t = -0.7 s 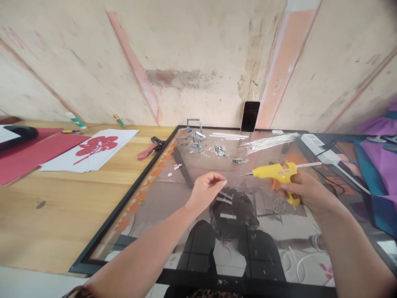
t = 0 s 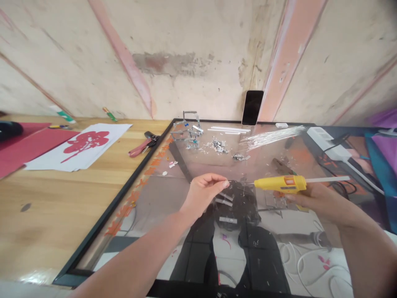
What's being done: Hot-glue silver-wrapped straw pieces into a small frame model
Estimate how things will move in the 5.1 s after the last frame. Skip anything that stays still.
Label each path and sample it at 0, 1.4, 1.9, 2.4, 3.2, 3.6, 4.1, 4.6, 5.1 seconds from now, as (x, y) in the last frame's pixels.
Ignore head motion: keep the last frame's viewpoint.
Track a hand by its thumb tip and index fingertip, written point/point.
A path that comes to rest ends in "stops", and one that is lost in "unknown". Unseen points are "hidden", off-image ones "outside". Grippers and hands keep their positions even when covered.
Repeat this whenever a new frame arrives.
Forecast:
yellow hot glue gun: (283, 184) (277, 188) (278, 186) (279, 185) hidden hidden (309, 177) stops
tiny silver straw piece: (229, 183) (228, 182) (229, 181) (229, 180) (232, 186) (238, 190) (246, 187) (243, 187) (241, 189)
left hand: (228, 183)/(226, 182) (227, 182)/(226, 179) (228, 183)/(226, 179) (228, 182)/(226, 179) (229, 183)/(230, 183) (236, 191)/(237, 187) (244, 188)/(248, 187) (234, 180)/(240, 175) (234, 179)/(239, 178)
right hand: (287, 197)/(276, 191) (278, 200)/(273, 197) unknown

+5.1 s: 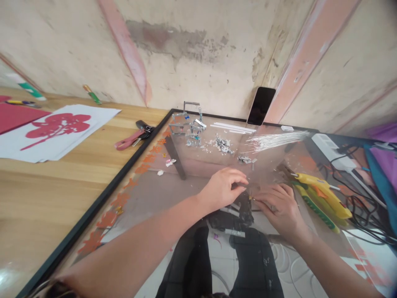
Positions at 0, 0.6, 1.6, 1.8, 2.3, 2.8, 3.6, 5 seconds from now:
left hand: (245, 188)/(250, 186) (247, 195)/(251, 197) (246, 198)/(250, 196) (246, 198)/(250, 197) (245, 198)/(249, 198) (246, 198)/(249, 196) (248, 201)/(250, 196) (248, 198)/(252, 193)
right hand: (259, 200)/(254, 201) (257, 200)/(254, 201) (258, 201)/(250, 197) (257, 203)/(249, 198) (257, 203)/(249, 198) (264, 199)/(253, 194) (264, 203)/(251, 198) (268, 200)/(258, 192)

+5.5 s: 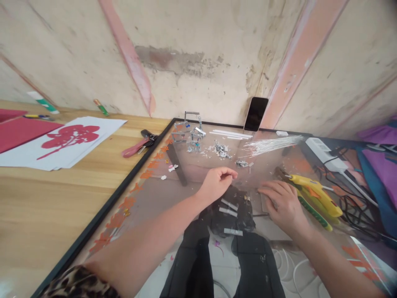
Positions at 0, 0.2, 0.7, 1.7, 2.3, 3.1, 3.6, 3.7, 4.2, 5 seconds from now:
right hand: (269, 196)/(259, 192) (272, 198)/(260, 192) (273, 205)/(258, 194) (272, 204)/(259, 195) (275, 203)/(265, 194) (293, 203)/(282, 201) (282, 200)/(269, 188) (285, 196)/(276, 185) (281, 202)/(269, 191) (281, 185)/(280, 188)

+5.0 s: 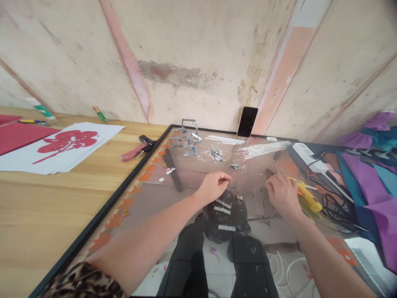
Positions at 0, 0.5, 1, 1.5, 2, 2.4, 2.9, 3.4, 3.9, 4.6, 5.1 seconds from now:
left hand: (226, 182)/(233, 181) (226, 182)/(233, 181) (226, 182)/(233, 181) (227, 182)/(233, 181) (227, 183)/(232, 182) (228, 183)/(233, 182) (227, 182)/(232, 180) (227, 182)/(233, 181) (227, 181)/(234, 180) (252, 193)/(250, 192) (244, 185)/(243, 189)
right hand: (269, 184)/(269, 187) (260, 190)/(257, 190) (282, 179)/(280, 178) (278, 185)/(270, 178) (275, 190)/(270, 188) (272, 186)/(272, 191) (284, 180)/(281, 179) (273, 187)/(272, 190) (274, 182)/(271, 183) (260, 201)/(248, 193) (251, 210)/(246, 187)

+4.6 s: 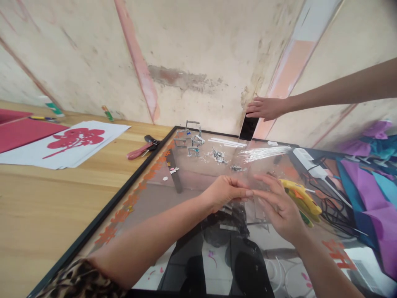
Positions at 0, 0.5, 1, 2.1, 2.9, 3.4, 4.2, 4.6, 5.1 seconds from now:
left hand: (254, 193)/(251, 192) (247, 184)/(246, 189) (217, 156)/(212, 166) (216, 163)/(214, 157) (220, 165)/(215, 170) (228, 167)/(227, 169) (216, 198)/(219, 198) (214, 209)/(216, 205) (217, 211)/(218, 210)
right hand: (261, 201)/(250, 193) (252, 210)/(248, 187) (259, 203)/(256, 185) (260, 197)/(257, 183) (261, 197)/(256, 183) (260, 199)/(253, 189) (253, 205)/(251, 206) (242, 213)/(241, 214) (237, 216)/(237, 215)

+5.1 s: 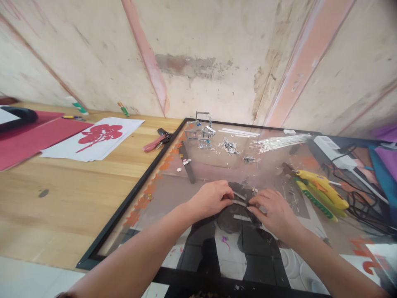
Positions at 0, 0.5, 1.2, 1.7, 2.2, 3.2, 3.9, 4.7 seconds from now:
silver-wrapped straw strip: (240, 204) (242, 205) (242, 205) (243, 205) (244, 205) (244, 205) (242, 199) (246, 195)
left hand: (231, 201)/(232, 201) (235, 204)/(236, 203) (237, 203)/(239, 204) (239, 204)/(243, 205) (238, 204)/(243, 207) (236, 204)/(241, 207) (238, 203)/(240, 193) (250, 200)/(248, 195)

